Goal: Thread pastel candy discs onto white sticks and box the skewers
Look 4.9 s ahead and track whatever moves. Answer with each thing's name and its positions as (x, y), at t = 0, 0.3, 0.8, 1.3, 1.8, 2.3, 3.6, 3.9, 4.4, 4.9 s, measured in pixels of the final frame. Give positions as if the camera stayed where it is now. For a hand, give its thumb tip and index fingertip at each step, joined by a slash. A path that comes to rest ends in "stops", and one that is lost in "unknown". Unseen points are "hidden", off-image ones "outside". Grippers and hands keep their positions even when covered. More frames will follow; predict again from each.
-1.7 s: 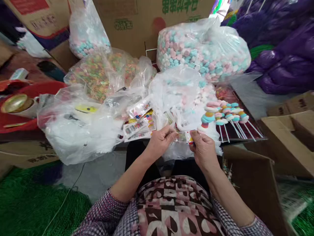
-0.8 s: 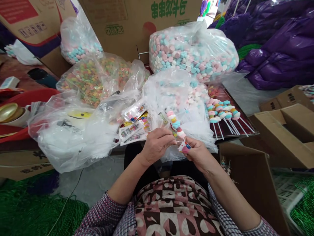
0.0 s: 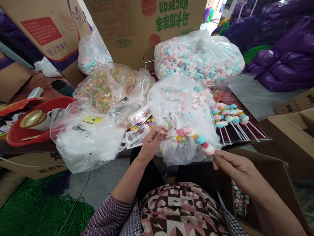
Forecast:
pastel candy skewer with white bottom disc: (199, 139) (202, 142) (211, 141) (205, 147) (192, 146) (185, 129) (181, 132) (181, 134) (182, 129) (174, 137)
clear printed candy sleeve: (169, 135) (170, 137) (170, 137) (176, 142) (176, 136) (170, 112) (172, 118) (171, 119) (168, 117) (164, 126)
left hand: (163, 132)/(165, 137) (169, 135)/(169, 139) (166, 134)/(167, 139) (173, 139)/(172, 143) (184, 137)/(179, 136) (170, 110)/(170, 95) (170, 133)/(182, 114) (185, 129)/(188, 130) (198, 143)/(192, 134) (174, 121)/(178, 121)
right hand: (213, 157)/(211, 165) (222, 159)/(214, 156) (227, 154)/(223, 152) (226, 157)/(222, 154) (209, 158)/(205, 158) (197, 148)/(194, 145) (189, 148)/(186, 147) (188, 147)/(182, 150) (190, 150)/(186, 150) (190, 155)/(183, 156)

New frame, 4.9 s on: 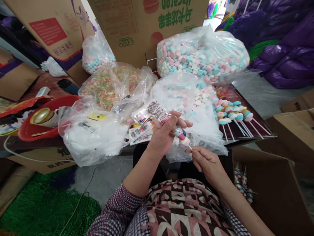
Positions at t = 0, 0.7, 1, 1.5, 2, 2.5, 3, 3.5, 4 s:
pastel candy skewer with white bottom disc: (177, 132) (175, 128) (172, 127) (174, 123) (175, 122) (169, 127) (170, 124) (176, 118) (175, 120)
clear printed candy sleeve: (167, 120) (169, 120) (167, 119) (171, 120) (173, 120) (168, 126) (170, 124) (176, 118) (175, 120)
left hand: (176, 115)/(180, 115) (188, 126)/(185, 130) (189, 128)/(186, 133) (193, 133)/(188, 126) (175, 129)/(177, 112) (176, 123)/(175, 120) (187, 129)/(185, 125) (186, 136)/(187, 139) (189, 142)/(190, 140)
right hand: (192, 150)/(185, 151) (193, 144)/(188, 150) (186, 147)/(184, 147) (188, 148)/(181, 147) (189, 148)/(183, 145) (187, 146)/(181, 151) (186, 144)/(184, 153) (194, 142)/(189, 148) (193, 143)/(189, 151)

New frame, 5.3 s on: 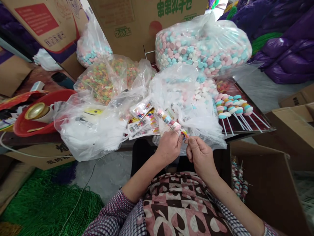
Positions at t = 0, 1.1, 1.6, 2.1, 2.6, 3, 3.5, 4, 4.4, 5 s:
pastel candy skewer with white bottom disc: (168, 119) (174, 116) (168, 116) (193, 123) (180, 123) (136, 117) (141, 118) (163, 119) (165, 118) (176, 120)
clear printed candy sleeve: (168, 119) (174, 116) (168, 116) (193, 123) (180, 122) (136, 117) (141, 118) (162, 117) (165, 117) (176, 119)
gold twist tie: hidden hidden hidden hidden hidden hidden hidden (163, 133) (166, 134) (171, 138)
left hand: (186, 135)/(180, 142) (188, 124)/(189, 123) (180, 126)/(181, 133) (193, 137)/(187, 142) (173, 137)/(169, 142) (142, 124)/(146, 131) (147, 125)/(151, 132) (167, 129)/(168, 136) (165, 128)/(167, 137) (171, 133)/(171, 144)
right hand: (190, 137)/(185, 144) (188, 142)/(183, 131) (197, 135)/(191, 131) (185, 126)/(186, 121) (169, 128)/(172, 122) (167, 144)/(158, 141) (166, 137)/(163, 136) (169, 133)/(168, 129) (170, 134)/(165, 131) (172, 133)/(174, 138)

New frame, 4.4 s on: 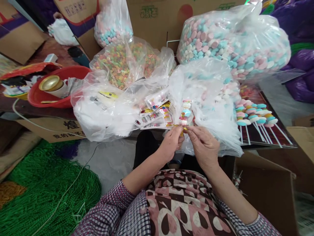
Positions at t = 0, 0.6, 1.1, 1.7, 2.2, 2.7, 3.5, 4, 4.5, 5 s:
pastel candy skewer with white bottom disc: (186, 113) (197, 117) (201, 118) (194, 114) (196, 147) (197, 152) hidden hidden hidden hidden
clear printed candy sleeve: (186, 111) (197, 116) (201, 117) (195, 113) (197, 148) (198, 155) hidden hidden hidden hidden
gold twist tie: (184, 129) (188, 134) (193, 137) (190, 129) (195, 122) (198, 123) hidden hidden hidden hidden
clear printed candy sleeve: hidden hidden hidden hidden hidden hidden hidden (156, 111) (167, 117) (192, 130)
left hand: (185, 123)/(183, 133) (190, 129)/(189, 141) (195, 134)/(191, 145) (191, 126)/(188, 137) (187, 123)/(204, 145) (183, 114)/(190, 145) (179, 127)/(185, 123) (153, 113)/(150, 115) (165, 116)/(164, 117) (194, 131)/(189, 127)
right hand: (188, 131)/(184, 126) (189, 130)/(189, 135) (194, 131)/(191, 136) (192, 131)/(189, 131) (199, 127)/(197, 132) (204, 128)/(199, 133) unknown

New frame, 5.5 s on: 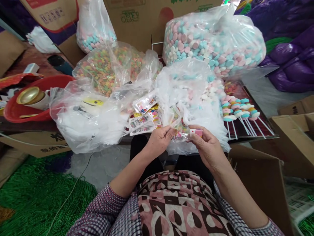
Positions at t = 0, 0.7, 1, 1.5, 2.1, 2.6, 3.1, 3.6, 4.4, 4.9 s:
pastel candy skewer with blue bottom disc: (226, 109) (226, 109) (226, 109) (229, 106) (235, 116) (224, 132) (214, 137) (226, 124) (194, 119) (188, 124)
clear printed candy sleeve: (184, 133) (187, 131) (182, 130) (176, 125) (183, 122) (184, 128) (182, 132) (186, 132) (187, 133) (186, 139)
left hand: (179, 128)/(170, 139) (184, 129)/(181, 135) (180, 126)/(178, 131) (175, 125)/(173, 128) (182, 123)/(180, 125) (181, 128)/(183, 129) (180, 130)/(182, 132) (183, 133)/(186, 134) (182, 133)/(185, 134) (185, 134)/(187, 133)
right hand: (192, 132)/(189, 130) (211, 127)/(207, 140) (230, 125)/(229, 125) (231, 123)/(227, 124) (239, 132)/(235, 132) (235, 142)/(230, 141) (237, 145)/(231, 144) (230, 140)/(227, 138) (208, 136)/(203, 137) (201, 140)/(195, 143)

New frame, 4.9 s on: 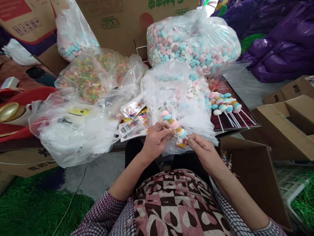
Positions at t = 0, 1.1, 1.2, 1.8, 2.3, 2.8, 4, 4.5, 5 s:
pastel candy skewer with blue bottom disc: (174, 125) (198, 135) (199, 136) (197, 135) (194, 138) (194, 138) (191, 142) (189, 142) (180, 132)
clear printed candy sleeve: (174, 139) (166, 133) (166, 132) (166, 132) (167, 134) (167, 132) (169, 134) (169, 134) (172, 128)
left hand: (172, 134)/(175, 133) (163, 131)/(164, 131) (163, 131)/(164, 131) (162, 131)/(163, 130) (164, 132)/(165, 132) (163, 131)/(164, 131) (163, 132)/(165, 132) (165, 133)/(167, 133) (173, 123)/(172, 115)
right hand: (188, 139)/(183, 142) (219, 143)/(216, 143) (220, 144)/(217, 143) (218, 144)/(215, 143) (218, 145)/(212, 142) (216, 146)/(211, 146) (213, 148)/(212, 147) (209, 147)/(206, 148) (199, 142)/(194, 141)

